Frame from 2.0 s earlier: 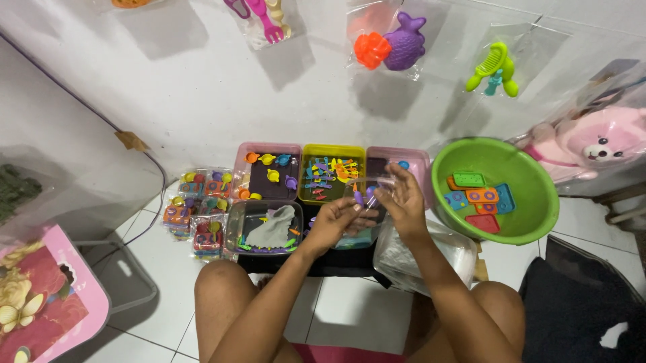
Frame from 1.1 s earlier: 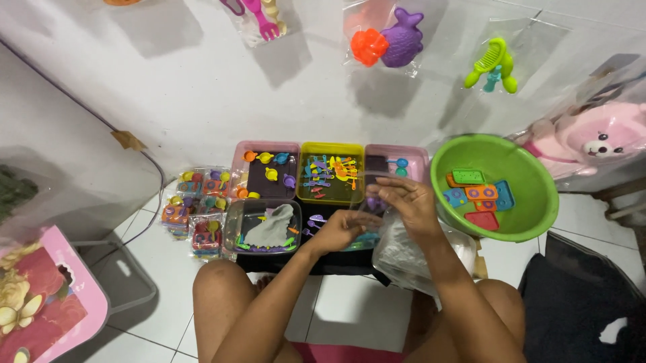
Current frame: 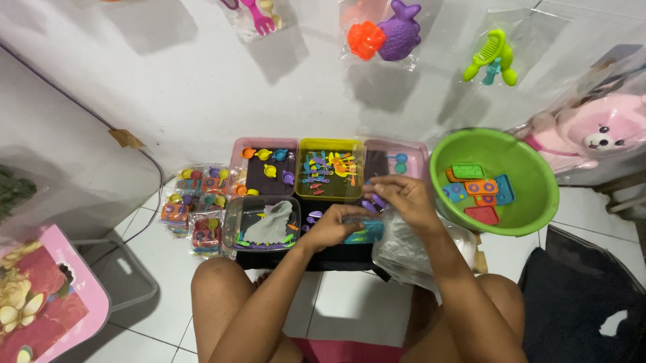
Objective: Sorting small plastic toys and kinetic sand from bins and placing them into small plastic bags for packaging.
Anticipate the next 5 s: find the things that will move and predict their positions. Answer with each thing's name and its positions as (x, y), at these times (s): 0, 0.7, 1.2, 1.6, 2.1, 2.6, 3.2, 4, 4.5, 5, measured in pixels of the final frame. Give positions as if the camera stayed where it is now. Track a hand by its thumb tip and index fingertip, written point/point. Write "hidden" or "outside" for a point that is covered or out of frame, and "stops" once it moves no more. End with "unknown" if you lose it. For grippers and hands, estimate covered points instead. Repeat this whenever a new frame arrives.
clear plastic bag with blue toy set: (365, 210) (363, 202) (361, 198) (359, 192) (359, 186) (364, 180) (362, 180) (362, 194) (358, 198) (346, 199)
left hand: (363, 229)/(375, 217) (360, 222)/(367, 208) (360, 220)/(367, 203) (357, 214)/(361, 204) (355, 208)/(357, 198) (352, 210)/(356, 202) (351, 208)/(356, 198) (359, 210)/(354, 198) (359, 213)/(355, 199) (332, 185)/(343, 176)
right hand: (378, 184)/(372, 177) (376, 193)/(378, 184) (374, 195)/(376, 180) (372, 193)/(374, 181) (371, 193)/(371, 185) (373, 185)/(373, 178) (370, 187)/(369, 181) (364, 197)/(364, 185) (366, 193)/(364, 186) (359, 199)/(356, 191)

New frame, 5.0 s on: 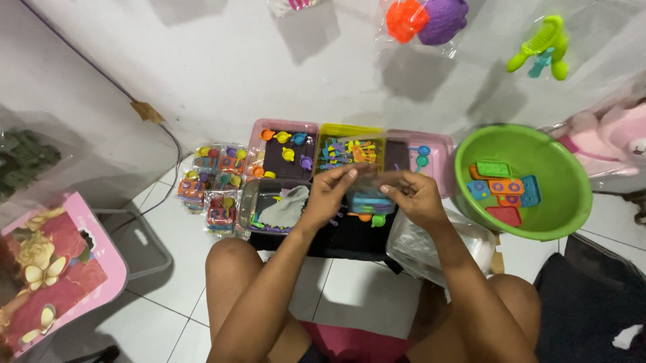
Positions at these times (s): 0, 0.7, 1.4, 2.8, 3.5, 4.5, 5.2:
clear plastic bag with blue toy set: (370, 187) (319, 165) (314, 154) (369, 205) (378, 209) (383, 186) (389, 194)
purple toy fork and spoon: (328, 206) (328, 206) (322, 238) (409, 181) (398, 201) (387, 172) (390, 198)
left hand: (358, 171)/(369, 163) (304, 152)/(312, 144) (301, 146)/(312, 137) (369, 198)/(376, 198) (378, 207)/(385, 205) (375, 197)/(375, 178) (375, 219)/(382, 213)
right hand: (383, 188)/(380, 179) (326, 243)/(324, 224) (336, 249)/(331, 246) (418, 188)/(419, 165) (406, 204)/(401, 183) (395, 179)/(394, 172) (408, 173)/(404, 159)

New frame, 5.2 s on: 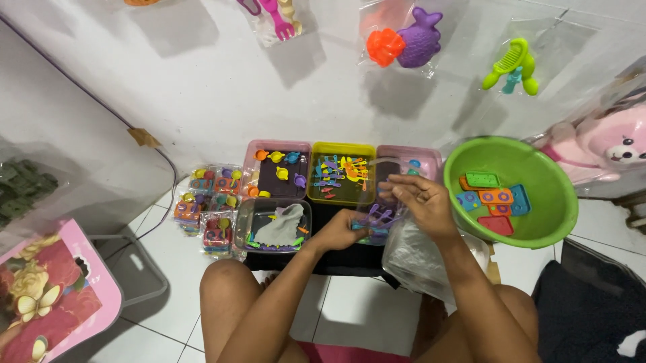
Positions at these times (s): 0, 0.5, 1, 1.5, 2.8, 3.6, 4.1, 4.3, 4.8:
clear plastic bag with blue toy set: (380, 210) (371, 208) (374, 199) (379, 204) (378, 197) (379, 202) (379, 205) (378, 209) (383, 200)
purple toy fork and spoon: (380, 214) (367, 201) (369, 200) (377, 204) (375, 197) (377, 204) (379, 205) (375, 217) hidden
left hand: (368, 235)/(375, 229) (366, 225)/(370, 216) (364, 226)/(371, 219) (364, 226)/(371, 216) (363, 217)/(369, 205) (357, 217)/(369, 216) (356, 218)/(372, 207) (358, 222)/(376, 202) (361, 201)/(348, 175)
right hand: (395, 189)/(391, 175) (383, 205)/(382, 189) (382, 200)/(382, 188) (386, 194)/(387, 184) (388, 197)/(390, 190) (378, 202)/(379, 196) (394, 186)/(386, 184) (395, 188)/(384, 185) (387, 189)/(383, 185)

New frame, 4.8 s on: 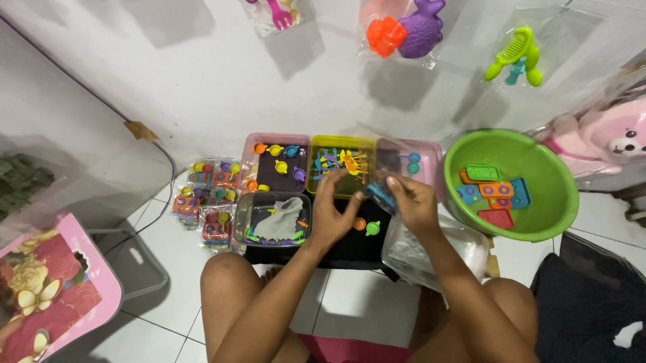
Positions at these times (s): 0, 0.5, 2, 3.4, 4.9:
clear plastic bag with blue toy set: (383, 194) (350, 183) (357, 196) (373, 219) (378, 214)
orange toy pan: (359, 224) (359, 224) (407, 172) (394, 199) (397, 195)
left hand: (360, 194)/(347, 169) (354, 197)/(344, 168) (347, 195)/(354, 188) (371, 214)/(380, 212) (368, 208)/(382, 202)
right hand: (387, 182)/(383, 179) (352, 203)/(348, 179) (411, 174)/(410, 170) (396, 198)/(400, 189) (406, 182)/(402, 177)

